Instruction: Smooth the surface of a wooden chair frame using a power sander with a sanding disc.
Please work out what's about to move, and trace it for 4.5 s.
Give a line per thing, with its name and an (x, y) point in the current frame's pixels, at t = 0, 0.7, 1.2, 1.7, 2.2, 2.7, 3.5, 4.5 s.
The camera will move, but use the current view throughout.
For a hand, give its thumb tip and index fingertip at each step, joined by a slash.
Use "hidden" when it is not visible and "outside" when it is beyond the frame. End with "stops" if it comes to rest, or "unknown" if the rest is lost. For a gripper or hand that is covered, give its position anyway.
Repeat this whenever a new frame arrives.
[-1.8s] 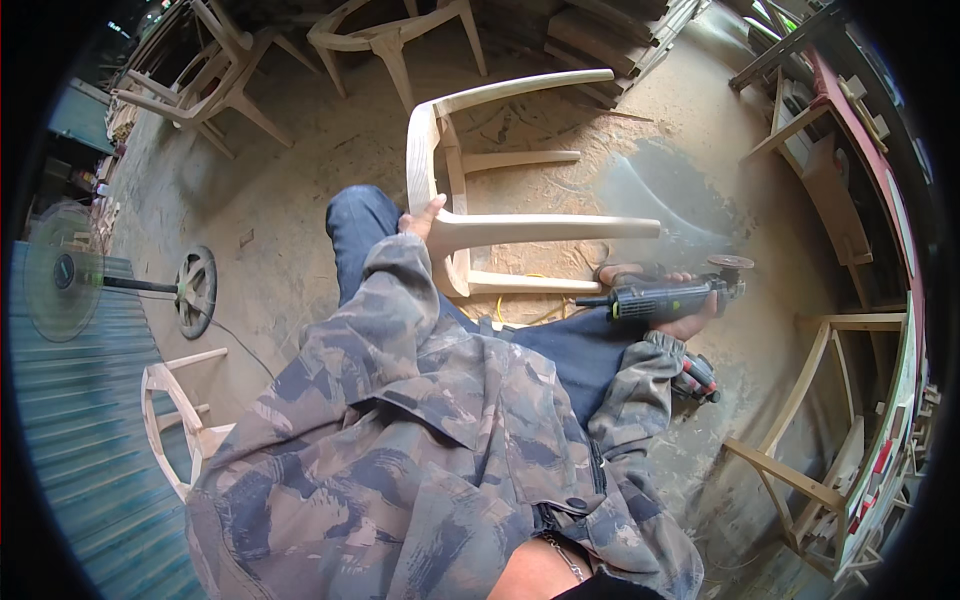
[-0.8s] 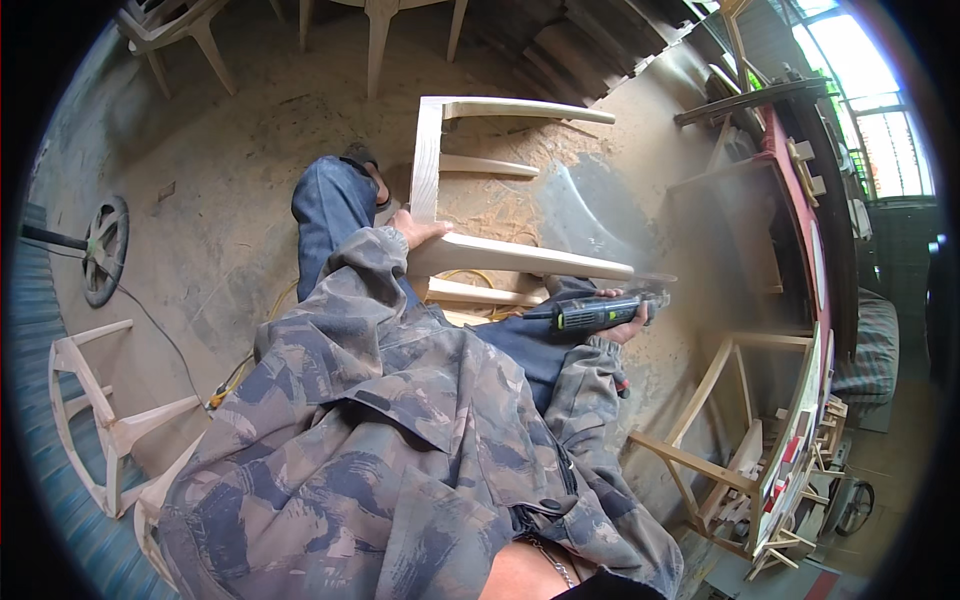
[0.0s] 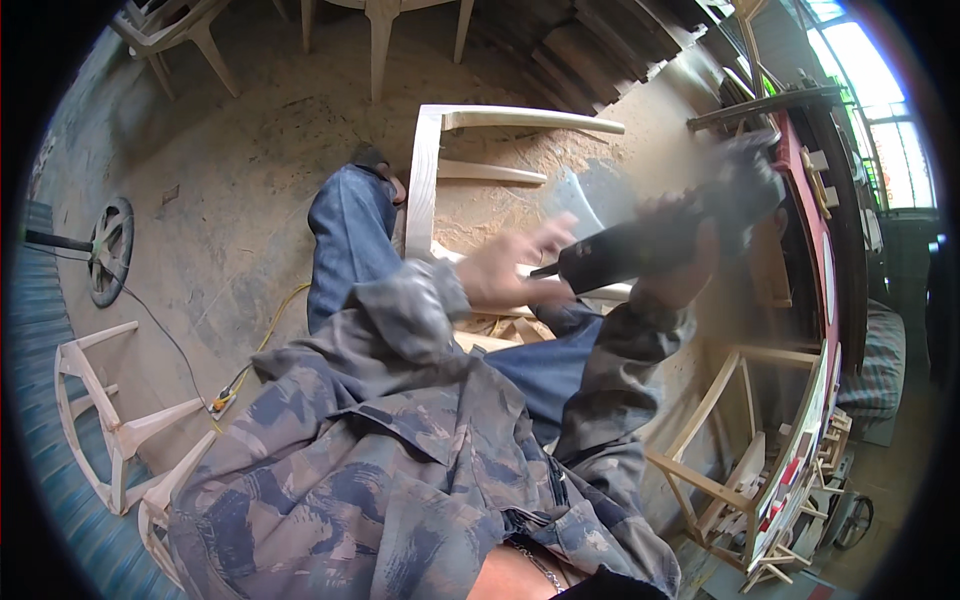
pale wooden chair frame: (423, 192) (433, 206) (419, 141) (428, 188) (448, 187) stops
angle grinder with sanding disc: (667, 237) (733, 257) (696, 240) (661, 226) (629, 214) (596, 195) (524, 193) (530, 194)
left hand: (565, 288)/(564, 209) (480, 307)/(506, 261) (459, 228)/(491, 194) (490, 285)/(508, 242) (561, 274)/(563, 216) (563, 279)/(543, 236) (556, 208)/(520, 215) (557, 212)/(524, 221)
right hand: (718, 226)/(685, 191) (786, 230)/(765, 202) unknown

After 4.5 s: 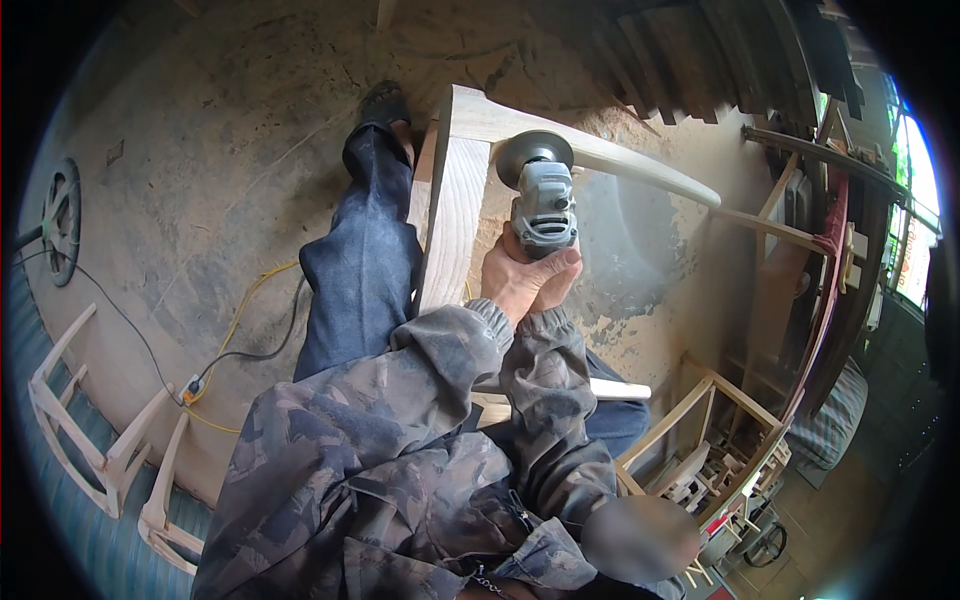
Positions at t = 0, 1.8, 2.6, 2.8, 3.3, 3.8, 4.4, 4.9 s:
angle grinder with sanding disc: (545, 210) (550, 210) (567, 216) (547, 213) (532, 215) (511, 216) (524, 209) (520, 206)
left hand: (574, 255)/(529, 232) (582, 257)/(540, 234) (595, 260)/(559, 237) (583, 260)/(541, 232) (572, 258)/(547, 239) (556, 253)/(533, 238) (567, 255)/(545, 236) (565, 250)/(542, 231)

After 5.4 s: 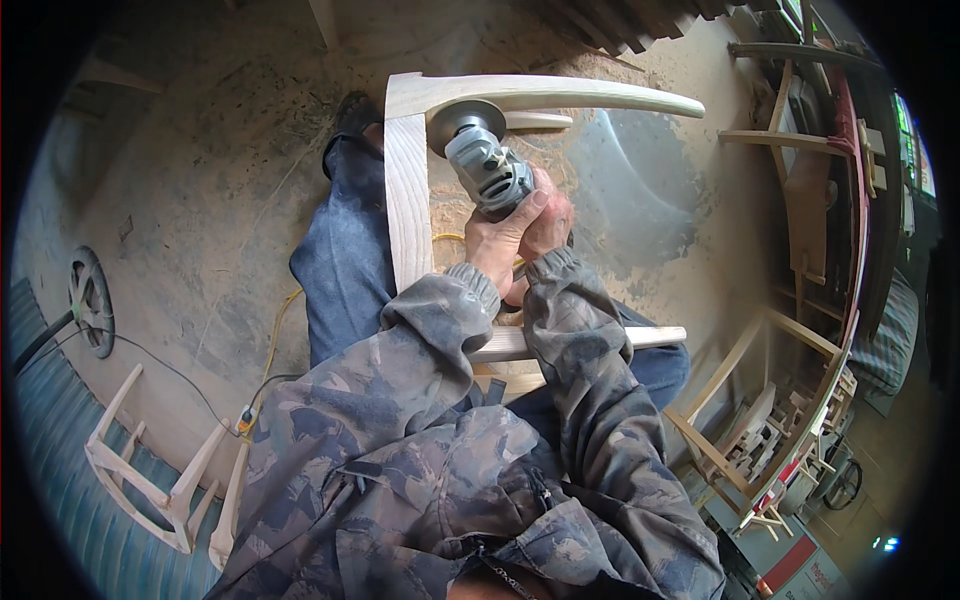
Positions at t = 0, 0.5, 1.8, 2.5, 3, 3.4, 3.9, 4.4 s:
angle grinder with sanding disc: (489, 171) (498, 168) (509, 169) (518, 167) (506, 163) (521, 159) (512, 160) (528, 162)
left hand: (541, 199)/(523, 189) (546, 195)/(526, 184) (555, 202)/(533, 190) (558, 200)/(539, 193) (553, 194)/(532, 189) (563, 201)/(520, 187) (556, 199)/(522, 185) (567, 203)/(530, 188)
right hand: (498, 199)/(519, 165) (500, 195)/(524, 158) (510, 193)/(535, 162) (511, 194)/(537, 163) (509, 191)/(529, 161) (532, 184)/(528, 162) (520, 178)/(525, 163) (546, 180)/(538, 163)

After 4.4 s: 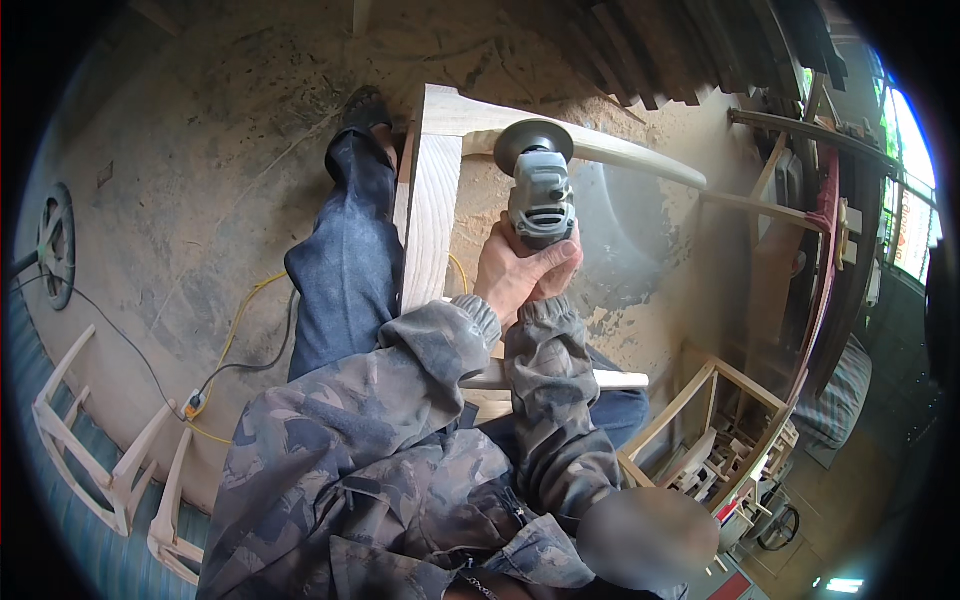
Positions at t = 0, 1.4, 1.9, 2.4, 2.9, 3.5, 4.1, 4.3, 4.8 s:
angle grinder with sanding disc: (540, 199) (529, 197) (518, 191) stops
right hand: (557, 222)/(546, 202) (516, 224)/(541, 204) (509, 217)/(533, 194) (513, 213)/(532, 193) (509, 215)/(534, 193) stops

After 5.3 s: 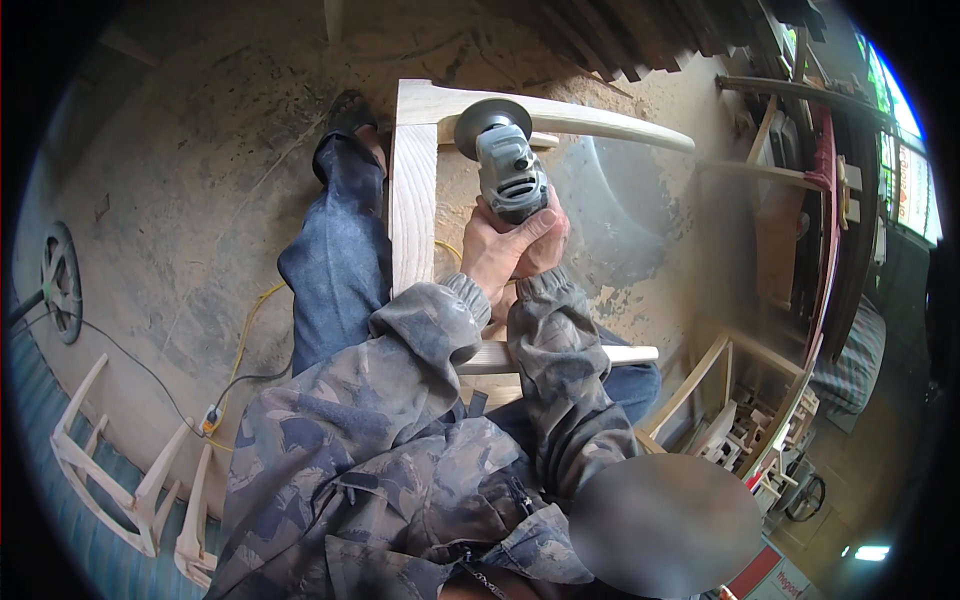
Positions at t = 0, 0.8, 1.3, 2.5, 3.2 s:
angle grinder with sanding disc: (510, 174) (489, 181) (494, 186) (491, 184) (505, 183)

